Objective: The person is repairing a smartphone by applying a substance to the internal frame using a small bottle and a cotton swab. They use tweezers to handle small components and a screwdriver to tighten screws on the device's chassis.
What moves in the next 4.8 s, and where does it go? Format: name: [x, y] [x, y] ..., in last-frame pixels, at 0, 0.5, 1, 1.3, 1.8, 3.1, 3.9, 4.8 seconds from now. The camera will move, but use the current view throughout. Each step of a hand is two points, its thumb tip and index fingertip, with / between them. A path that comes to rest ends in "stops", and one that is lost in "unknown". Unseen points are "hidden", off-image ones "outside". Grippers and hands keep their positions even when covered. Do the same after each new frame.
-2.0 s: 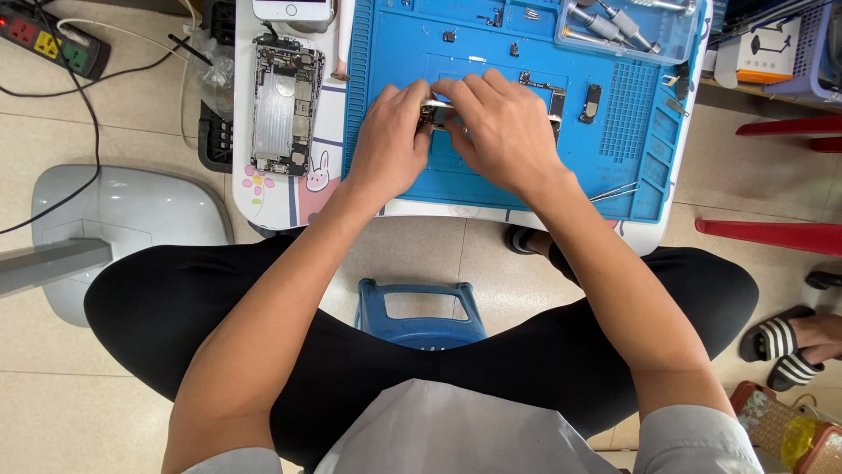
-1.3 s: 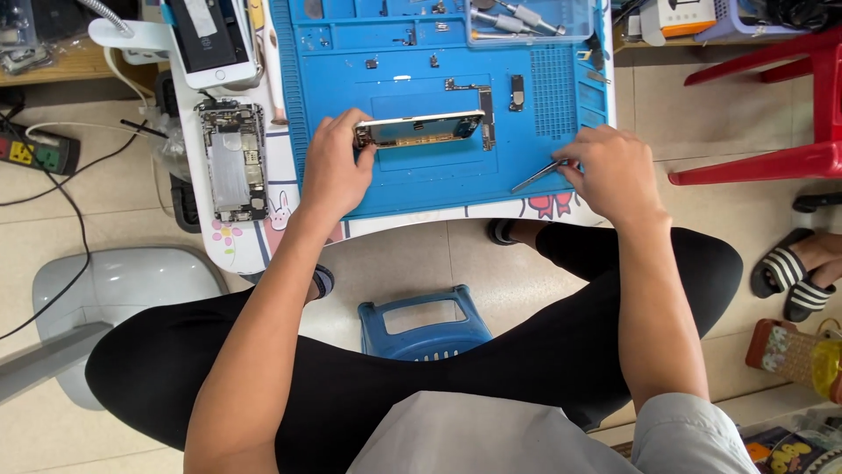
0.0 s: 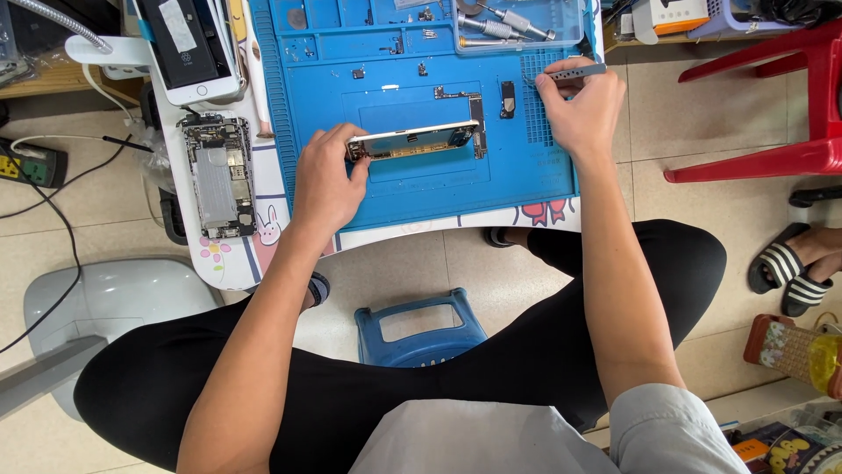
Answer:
curved metal tweezers: [572, 74] [572, 70] [551, 113] [417, 156] [403, 156] [408, 157] [419, 156] [544, 164]
right hand: [538, 74]/[543, 74] [539, 71]/[543, 74] [497, 104]/[505, 100] [399, 159]/[395, 152] [387, 158]/[383, 152] [387, 158]/[385, 152] [395, 163]/[393, 157] [571, 150]/[557, 136]

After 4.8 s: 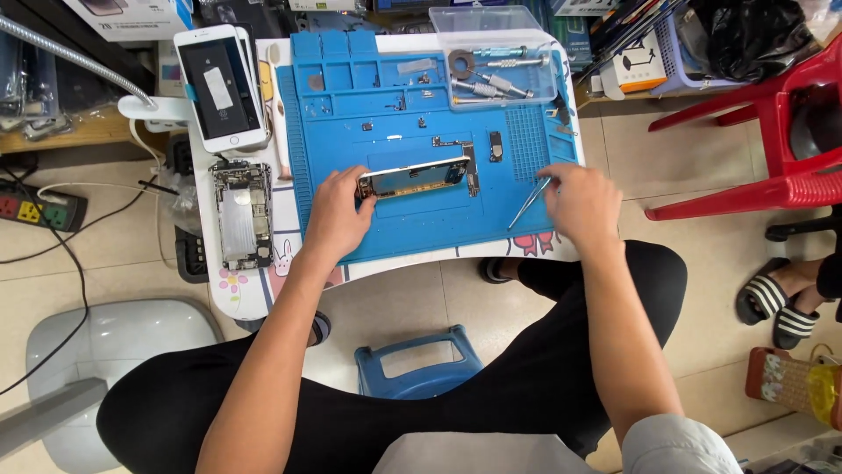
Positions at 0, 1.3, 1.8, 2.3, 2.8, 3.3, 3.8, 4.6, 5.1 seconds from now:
gold phone chassis: [413, 178] [406, 182] [386, 184] [383, 185] [380, 183] [379, 184] [378, 184] [365, 186] [367, 184]
curved metal tweezers: [530, 201] [518, 189] stops
silver precision screwdriver: [503, 86] [414, 176] [393, 167] [391, 171] [389, 173] [390, 173] [389, 173] hidden hidden
right hand: [553, 189]/[540, 177] [414, 173]/[416, 175] [386, 170]/[390, 172] [386, 173]/[391, 174] [382, 175]/[389, 176] [384, 174]/[387, 175] [385, 174]/[388, 176] [368, 172]/[373, 169] [368, 167]/[364, 166]

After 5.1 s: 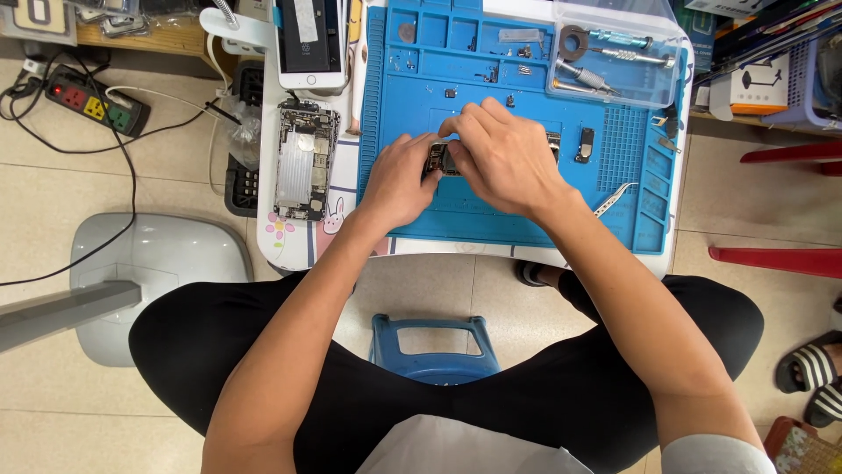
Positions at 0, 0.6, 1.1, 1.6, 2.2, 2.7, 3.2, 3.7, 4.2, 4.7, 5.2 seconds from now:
gold phone chassis: [442, 157] [443, 157] [441, 157] [495, 160] [493, 162] [492, 161] [492, 157] [492, 156] [504, 142] [594, 207] [597, 210]
silver precision screwdriver: hidden hidden hidden hidden hidden hidden hidden hidden [667, 176] [596, 282] [599, 275]
left hand: [438, 169]/[443, 154] [438, 169]/[441, 149] [440, 170]/[444, 150] [439, 169]/[443, 156] [438, 171]/[442, 158] [438, 171]/[439, 162] [438, 171]/[437, 159] [436, 171]/[440, 157] [458, 165]/[471, 134] [534, 227]/[548, 188] [539, 231]/[550, 195]
right hand: [451, 139]/[448, 137] [444, 137]/[446, 135] [448, 137]/[447, 135] [446, 137]/[442, 134] [437, 136]/[452, 141] [438, 136]/[444, 136] [442, 132]/[444, 133] [442, 132]/[447, 130] [716, 155]/[684, 159] [568, 246]/[566, 242] [569, 246]/[571, 247]

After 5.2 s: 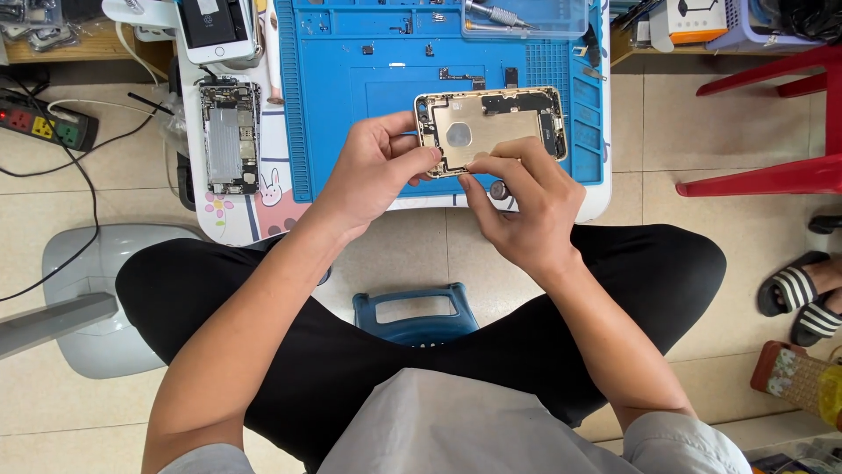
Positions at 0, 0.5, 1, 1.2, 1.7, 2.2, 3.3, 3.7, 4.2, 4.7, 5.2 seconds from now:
gold phone chassis: [489, 129] [491, 132] [477, 135] [478, 135] [486, 136] [477, 141] [482, 112] [468, 115] [464, 114] [368, 76] [393, 99]
silver precision screwdriver: [500, 191] [493, 188] [477, 194] [475, 198] [467, 209] [457, 209] hidden hidden hidden [594, 30] outside
left hand: [440, 159]/[451, 124] [436, 154]/[444, 129] [429, 163]/[438, 129] [429, 161]/[440, 129] [433, 169]/[453, 124] [425, 168]/[442, 121] [425, 143]/[425, 103] [415, 139]/[413, 106] [414, 143]/[415, 107] [326, 111]/[320, 85] [350, 126]/[337, 93]
right hand: [469, 168]/[468, 168] [463, 169]/[461, 168] [445, 173]/[441, 175] [447, 171]/[443, 174] [433, 186]/[437, 182] [429, 184]/[427, 184] [444, 161]/[437, 154] [439, 162]/[434, 154] [428, 159]/[425, 154] outside/[566, 17] outside

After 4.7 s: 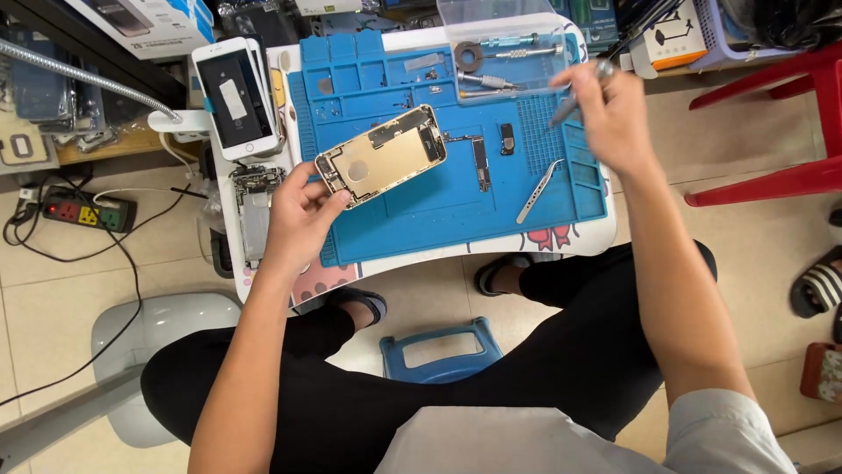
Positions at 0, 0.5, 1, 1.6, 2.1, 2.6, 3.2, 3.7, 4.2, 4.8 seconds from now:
gold phone chassis: [382, 157] [405, 169] [420, 167] [423, 169] stops
curved metal tweezers: [538, 192] [538, 192] [538, 192] [570, 162] [577, 99] [559, 95] [556, 95] [557, 95] [440, 173] [428, 179]
silver precision screwdriver: [579, 95] [519, 64] [511, 75] stops
left hand: [348, 192]/[340, 170] [369, 199]/[354, 171] [382, 191]/[373, 171] [385, 192]/[378, 168] [382, 193]/[382, 169] [381, 195]/[381, 169] [378, 195]/[380, 168] [378, 195]/[380, 168] [369, 203]/[377, 168] [377, 204]/[379, 174]
right hand: [580, 66]/[552, 87] [514, 65]/[515, 55] [551, 102]/[542, 97] [558, 166]/[559, 161] [557, 106]/[560, 102] [537, 105]/[541, 100] [534, 105]/[537, 101] [529, 104]/[531, 100] [407, 189]/[408, 182] [397, 191]/[397, 191]

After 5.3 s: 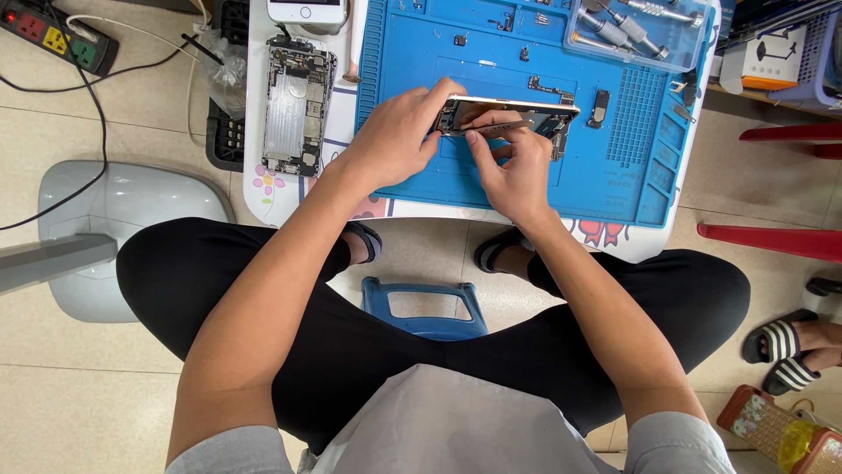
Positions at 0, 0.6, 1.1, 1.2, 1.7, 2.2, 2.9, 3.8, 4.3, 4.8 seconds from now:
gold phone chassis: [507, 120] [506, 119] [506, 118] [508, 119] [509, 117] [505, 120] [508, 120] [457, 111] [453, 112] [448, 113]
curved metal tweezers: [495, 126] [497, 127] [543, 128] [594, 135] [614, 188] stops
silver precision screwdriver: [634, 32] [634, 32] [634, 32] [634, 32] [634, 32] [634, 32] [578, 79] [479, 98] [475, 99] [469, 98]
right hand: [472, 131]/[471, 127] [473, 132]/[473, 128] [508, 137]/[507, 130] [553, 143]/[549, 136] [618, 199]/[621, 188] [651, 35]/[662, 23] [607, 61]/[589, 64] [473, 99]/[479, 104] [472, 98]/[476, 103] [466, 99]/[471, 102]

